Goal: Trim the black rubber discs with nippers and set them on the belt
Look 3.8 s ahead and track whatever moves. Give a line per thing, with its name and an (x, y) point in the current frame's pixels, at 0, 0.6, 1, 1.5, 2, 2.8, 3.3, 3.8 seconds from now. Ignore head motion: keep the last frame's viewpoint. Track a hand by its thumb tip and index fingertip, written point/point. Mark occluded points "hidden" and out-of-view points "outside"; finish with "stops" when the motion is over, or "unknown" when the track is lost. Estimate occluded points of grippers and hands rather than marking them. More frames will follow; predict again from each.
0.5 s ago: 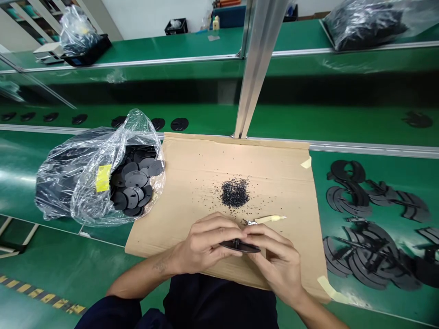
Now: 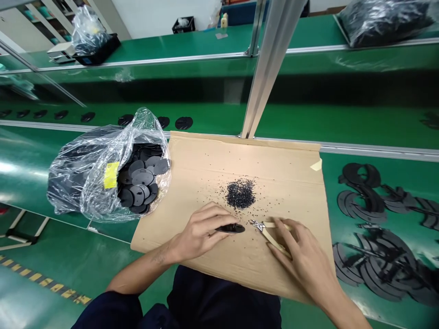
yellow-handled nippers: (268, 232) (261, 241) (261, 237) (273, 241) (263, 263) (257, 228) (250, 233) (253, 237)
black rubber disc: (230, 228) (231, 234) (229, 230) (238, 244) (241, 236) (218, 204) (228, 216) (228, 220)
black crescent piece with stem: (234, 229) (234, 235) (231, 232) (238, 248) (243, 238) (220, 206) (230, 218) (230, 221)
left hand: (233, 230)/(243, 220) (239, 240)/(246, 225) (239, 237)/(242, 225) (240, 235)/(245, 236) (230, 219)/(234, 222) (224, 209)/(223, 200) (231, 226)/(233, 212) (234, 230)/(236, 219)
right hand: (271, 240)/(271, 217) (259, 245)/(254, 228) (259, 240)/(253, 228) (249, 238)/(253, 234) (258, 245)/(251, 244) (253, 228)/(251, 214) (248, 236)/(246, 221) (249, 241)/(247, 227)

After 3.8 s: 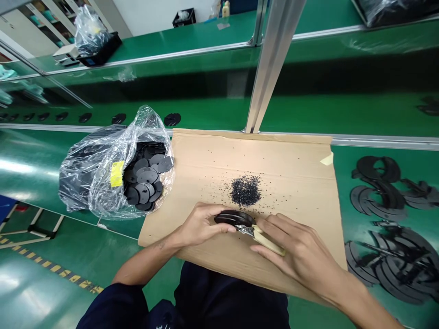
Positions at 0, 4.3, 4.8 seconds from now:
yellow-handled nippers: (259, 236) hidden (291, 227)
black rubber disc: (233, 218) (194, 119) (194, 119)
black crescent piece with stem: (235, 219) (195, 122) (195, 122)
black rubber disc: hidden (157, 183) (195, 193)
black crescent piece with stem: hidden (277, 215) (239, 225)
left hand: (239, 228)/(241, 216) (162, 191)/(160, 183) (188, 190)/(192, 191)
right hand: (255, 239)/(252, 225) (297, 204)/(266, 196) (239, 216)/(235, 207)

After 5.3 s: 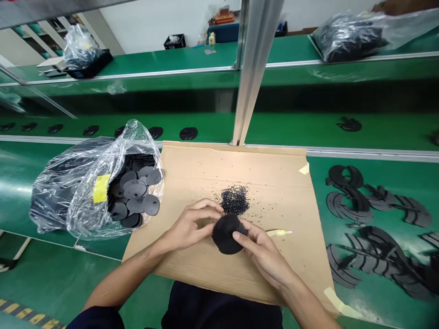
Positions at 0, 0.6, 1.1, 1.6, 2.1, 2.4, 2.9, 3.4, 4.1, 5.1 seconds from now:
yellow-handled nippers: (276, 233) (276, 233) (276, 233) (276, 233) (276, 233) (276, 233) (272, 243) (257, 247) (263, 242) (261, 249)
black rubber disc: (226, 228) (230, 229) (231, 230) (230, 240) (233, 248) (225, 237) (228, 234) (230, 238) (236, 236) (237, 242)
black crescent piece with stem: (230, 239) (234, 236) (239, 234) (237, 242) (240, 251) (230, 241) (233, 239) (233, 241) (240, 239) (240, 246)
left hand: (217, 221)/(224, 221) (226, 230)/(232, 213) (229, 236)/(238, 217) (235, 245)/(245, 227) (239, 256)/(246, 238) (234, 244)/(239, 226) (232, 235)/(234, 227) (233, 244)/(238, 234) (236, 239)/(235, 229) (227, 237)/(238, 233)
right hand: (232, 230)/(222, 218) (232, 227)/(223, 217) (237, 233)/(230, 230) (244, 241)/(232, 233) (244, 247)/(233, 242) (243, 248)/(239, 223) (267, 244)/(259, 227) (256, 248)/(248, 230) (247, 239)/(247, 228) (258, 243)/(252, 232)

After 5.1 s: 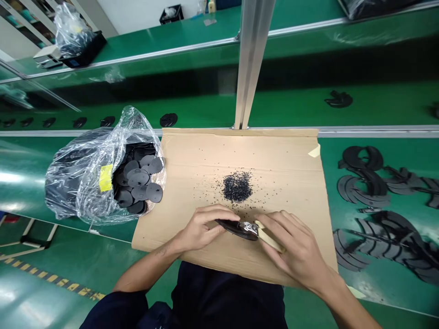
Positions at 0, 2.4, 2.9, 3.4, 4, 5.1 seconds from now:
yellow-handled nippers: (263, 234) (271, 225) stops
black rubber disc: (236, 228) (220, 123) (187, 113) stops
black crescent piece with stem: (239, 231) (220, 126) (188, 117) stops
black rubber disc: hidden hidden (146, 176) (176, 193) (237, 227) (241, 245)
black crescent piece with stem: hidden (388, 254) (338, 234) (290, 215) (248, 242) (250, 249)
left hand: (229, 222)/(240, 219) (205, 127)/(203, 129) (151, 175)/(154, 178) (174, 187)/(181, 186) (222, 218)/(235, 223) (248, 248)/(257, 232)
right hand: (261, 228)/(255, 218) (397, 260)/(373, 244) unknown

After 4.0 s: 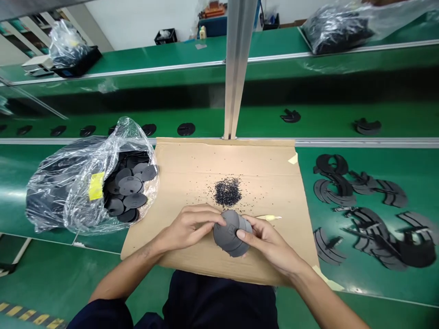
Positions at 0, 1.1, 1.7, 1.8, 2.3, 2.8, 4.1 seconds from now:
yellow-handled nippers: (266, 218) (266, 218) (266, 218) (266, 218) (253, 224) (238, 229) (243, 222)
black rubber disc: (227, 227) (231, 242) (228, 245) (228, 244) (212, 220) (214, 227) (220, 221)
black crescent piece with stem: (237, 240) (239, 245) (236, 248) (236, 246) (216, 223) (217, 229) (223, 224)
left hand: (214, 219)/(225, 223) (237, 245)/(245, 229) (237, 248)/(241, 239) (238, 250)/(242, 237) (219, 225)/(221, 215) (222, 231)/(225, 220) (218, 221)/(225, 214)
right hand: (235, 229)/(227, 228) (240, 240)/(231, 234) (238, 244)/(227, 244) (237, 242)/(226, 240) (256, 229)/(254, 213) (240, 234)/(232, 216) (245, 223)/(236, 213)

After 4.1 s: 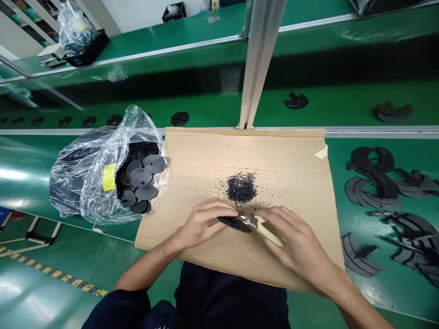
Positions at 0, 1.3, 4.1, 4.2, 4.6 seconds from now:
yellow-handled nippers: (261, 228) (257, 235) (286, 222) stops
black rubber disc: (233, 222) (232, 233) (191, 120) stops
black crescent piece with stem: (237, 226) (236, 236) (192, 123) stops
black rubber disc: hidden hidden (232, 205) (240, 219) (243, 234)
black crescent piece with stem: hidden hidden hidden (309, 245) (255, 233)
left hand: (231, 221)/(240, 214) (231, 234)/(239, 226) (227, 204)/(225, 199) (229, 213)/(232, 213) (231, 229)/(242, 238)
right hand: (262, 225)/(252, 214) (264, 227)/(249, 223) unknown

